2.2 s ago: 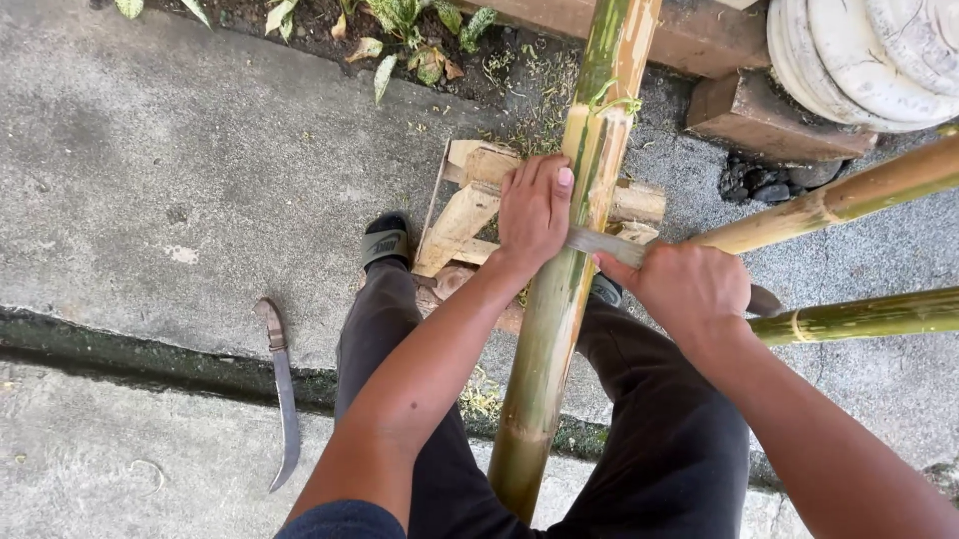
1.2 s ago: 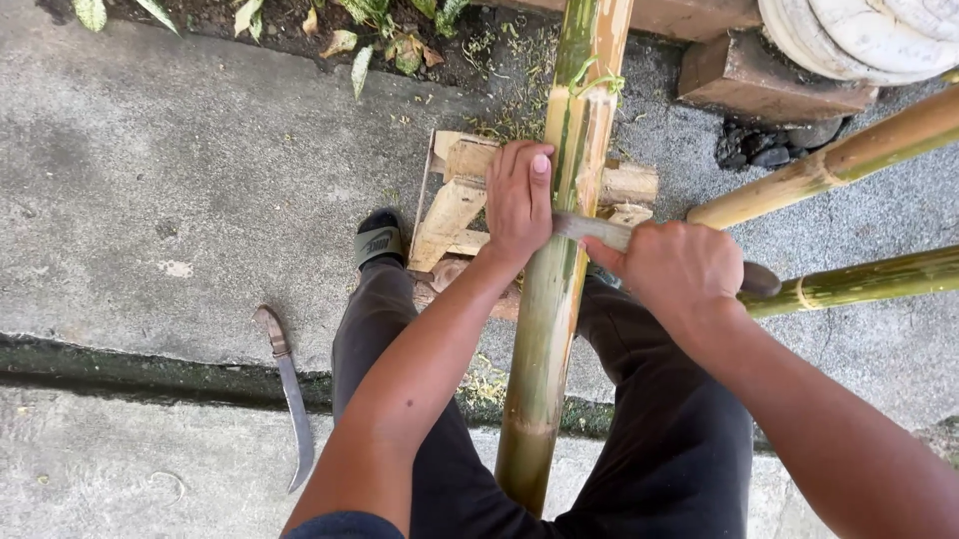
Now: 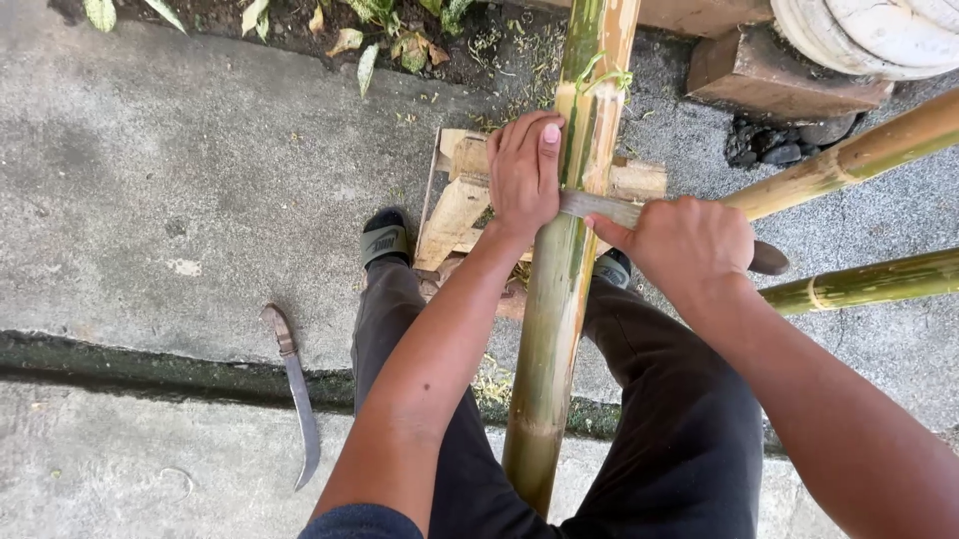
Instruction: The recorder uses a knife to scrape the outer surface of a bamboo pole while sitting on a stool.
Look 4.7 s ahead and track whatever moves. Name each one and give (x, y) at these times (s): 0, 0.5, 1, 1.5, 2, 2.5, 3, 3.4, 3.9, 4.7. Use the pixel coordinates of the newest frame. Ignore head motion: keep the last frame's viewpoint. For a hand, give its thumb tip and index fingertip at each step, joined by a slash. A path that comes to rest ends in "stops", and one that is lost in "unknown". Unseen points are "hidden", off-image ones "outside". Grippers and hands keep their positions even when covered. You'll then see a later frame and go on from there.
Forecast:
scraping knife with dark handle: (659, 223) (661, 210) (665, 202) (666, 159) (665, 157) (674, 135) (672, 126) (667, 197) (669, 199) (667, 206)
partly scraped green bamboo pole: (569, 225) (570, 218) (574, 217) (569, 209) (569, 208) (572, 209) (574, 203) (574, 218) stops
left hand: (550, 128)/(562, 118) (552, 113)/(564, 103) (555, 100)/(566, 90) (551, 61)/(565, 53) (552, 56)/(566, 54) (557, 28)/(570, 40) (565, 7)/(573, 22) (558, 99)/(563, 92) (541, 107)/(555, 98) (545, 117)/(556, 112)
right hand: (589, 224)/(663, 250) (592, 217)/(675, 252) (594, 207)/(672, 237) (596, 167)/(680, 195) (600, 162)/(676, 193) (607, 145)/(691, 175) (609, 122)/(683, 148) (608, 202)/(683, 236) (599, 204)/(675, 227) (620, 222)/(686, 234)

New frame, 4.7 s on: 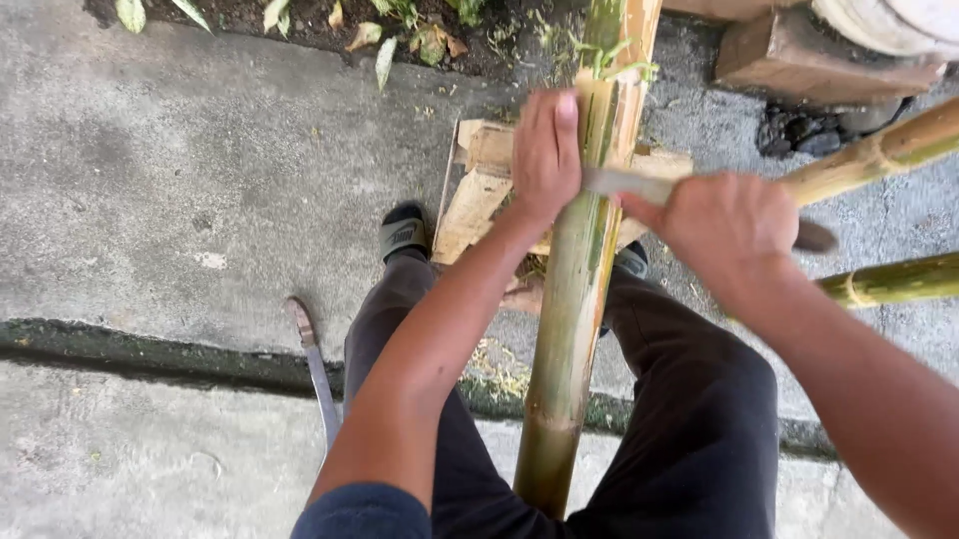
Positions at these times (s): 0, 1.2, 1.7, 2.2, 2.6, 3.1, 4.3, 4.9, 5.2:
scraping knife with dark handle: (692, 201) (697, 176) (697, 188) (691, 172) (697, 189) (695, 185) (691, 158) (695, 156) (690, 134)
left hand: (562, 106)/(575, 100) (572, 74)/(578, 77) (571, 83)/(582, 76) (562, 71)/(573, 67) (566, 98)/(575, 83) (547, 90)/(567, 85) (550, 66)/(568, 62) (558, 59)/(568, 50) (555, 34)/(561, 46)
right hand: (640, 218)/(712, 231) (625, 187)/(713, 222) (628, 198)/(716, 234) (632, 183)/(710, 217) (632, 206)/(722, 240) (624, 192)/(706, 228) (627, 169)/(714, 205) (617, 164)/(703, 191) (619, 137)/(696, 164)

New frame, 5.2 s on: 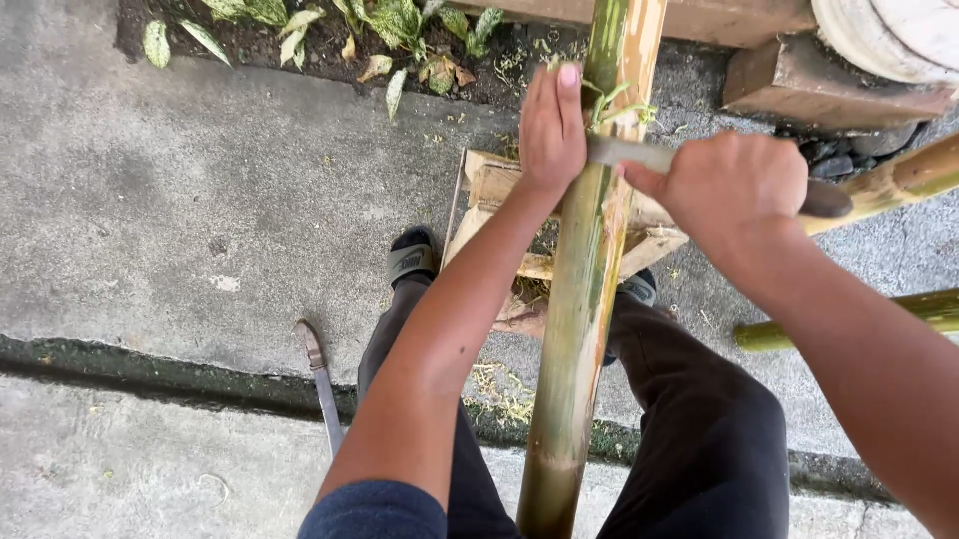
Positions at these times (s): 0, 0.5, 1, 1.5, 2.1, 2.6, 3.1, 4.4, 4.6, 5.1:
scraping knife with dark handle: (701, 168) (717, 237) (693, 262) (706, 251) (726, 244) (728, 238) (718, 229) (698, 260) (692, 266) (686, 250)
partly scraped green bamboo pole: (593, 232) (599, 242) (592, 232) (607, 221) (608, 228) (616, 221) (624, 230) (611, 181) (607, 185) (608, 198)
left hand: (564, 72)/(571, 80) (524, 116)/(520, 86) (586, 152)/(563, 123) (584, 133)/(572, 135) (612, 367)/(609, 367) (608, 125)/(594, 103) (631, 184)/(631, 184) (571, 203)/(586, 206) (572, 208)/(589, 208) (573, 196)/(598, 221)
right hand: (627, 174)/(707, 198) (699, 178)/(701, 254) (667, 255)/(673, 289) (685, 239)/(687, 271) (707, 230)/(705, 261) (703, 232)/(710, 258) (698, 225)/(703, 252) (643, 277)/(729, 290) (636, 277)/(723, 299) (628, 256)/(721, 281)

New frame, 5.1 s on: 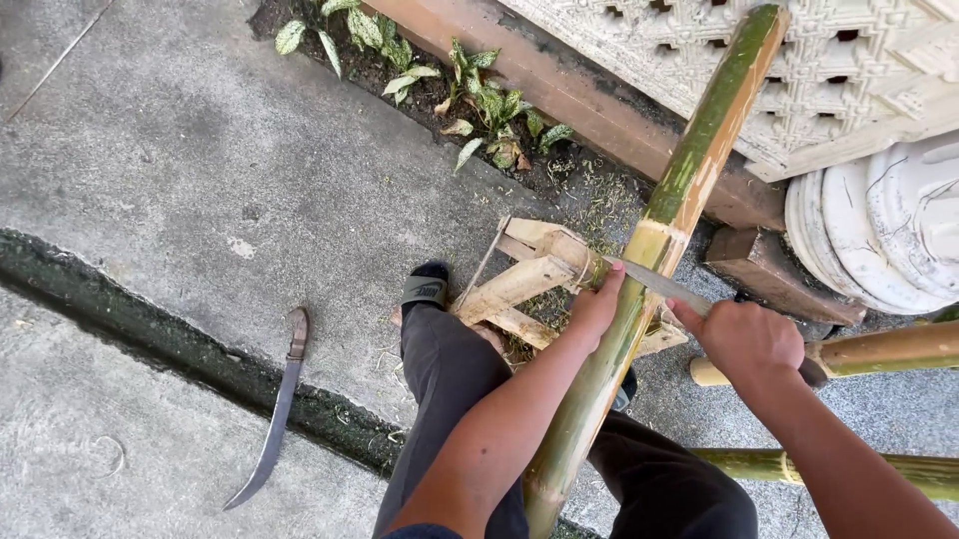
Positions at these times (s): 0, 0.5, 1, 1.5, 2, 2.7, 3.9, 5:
scraping knife with dark handle: (710, 314) (710, 293) (704, 297) (730, 258) (712, 277) (726, 256) (712, 251) (690, 259)
left hand: (619, 265)/(621, 295) (629, 282)/(618, 307) (631, 286)/(617, 302) (634, 286)/(617, 304) stops
right hand: (671, 306)/(725, 347) (672, 285)/(725, 325) (669, 289)/(726, 314) (705, 256)/(750, 310) (675, 281)/(725, 308) (698, 251)/(737, 294) (669, 255)/(728, 294) (652, 251)/(710, 283)

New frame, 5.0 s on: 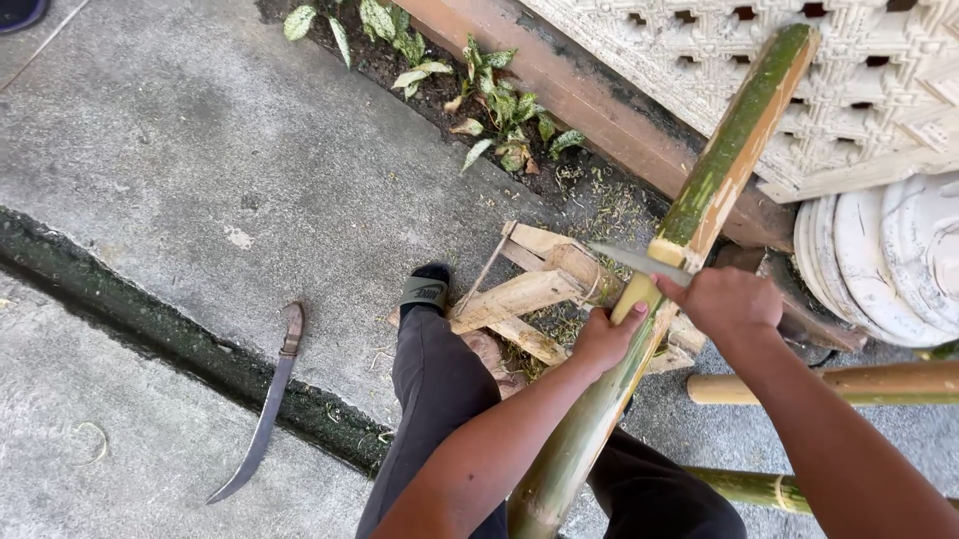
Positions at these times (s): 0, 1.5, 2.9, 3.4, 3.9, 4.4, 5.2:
scraping knife with dark handle: (698, 286) (725, 272) (717, 336) (700, 331) (692, 342) (673, 349) (653, 343)
left hand: (642, 305)/(617, 320) (610, 332)/(602, 328) (628, 381)/(596, 357) (627, 376)/(587, 352) (629, 387)/(609, 358) (613, 414)/(605, 358) (612, 408)/(586, 343)
right hand: (661, 275)/(716, 312) (698, 273)/(736, 310) (679, 342)/(725, 378) (663, 353)/(717, 372) (658, 359)/(702, 383) (652, 350)/(693, 378) (637, 345)/(677, 368)

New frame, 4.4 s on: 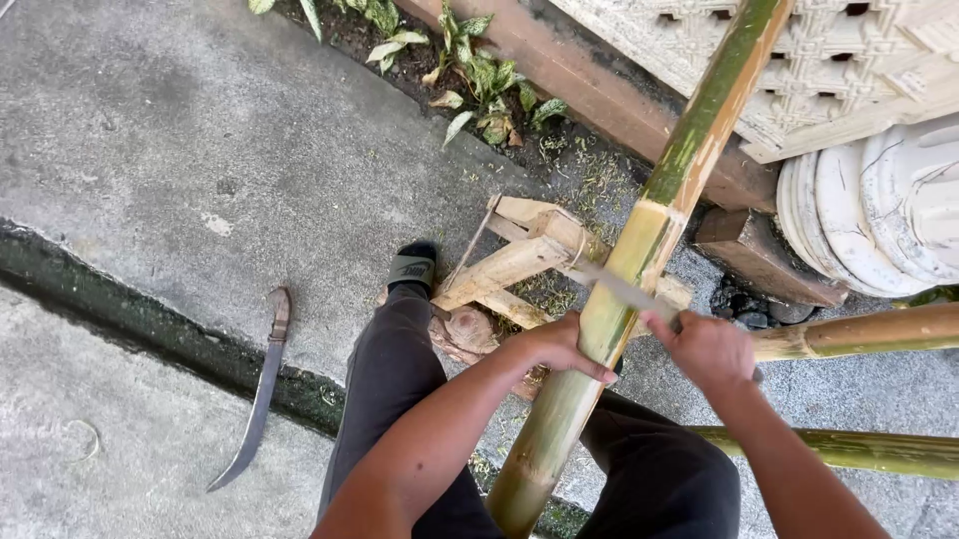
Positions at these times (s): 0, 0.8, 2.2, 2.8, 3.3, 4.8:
scraping knife with dark handle: (667, 317) (647, 312) (658, 304) (657, 310) (660, 295) (679, 258)
partly scraped green bamboo pole: (637, 255) (633, 258) (612, 294) (611, 299) (606, 300) (612, 293)
left hand: (609, 385)/(600, 330) (608, 380)/(581, 316) (632, 236)/(611, 238) (633, 240)/(616, 225) (639, 224)/(618, 206) (668, 178)/(643, 182)
right hand: (646, 319)/(689, 345) (631, 315)/(671, 336) (620, 297)/(658, 322) (620, 300)/(657, 325) (629, 280)/(665, 310) (636, 246)/(673, 275)

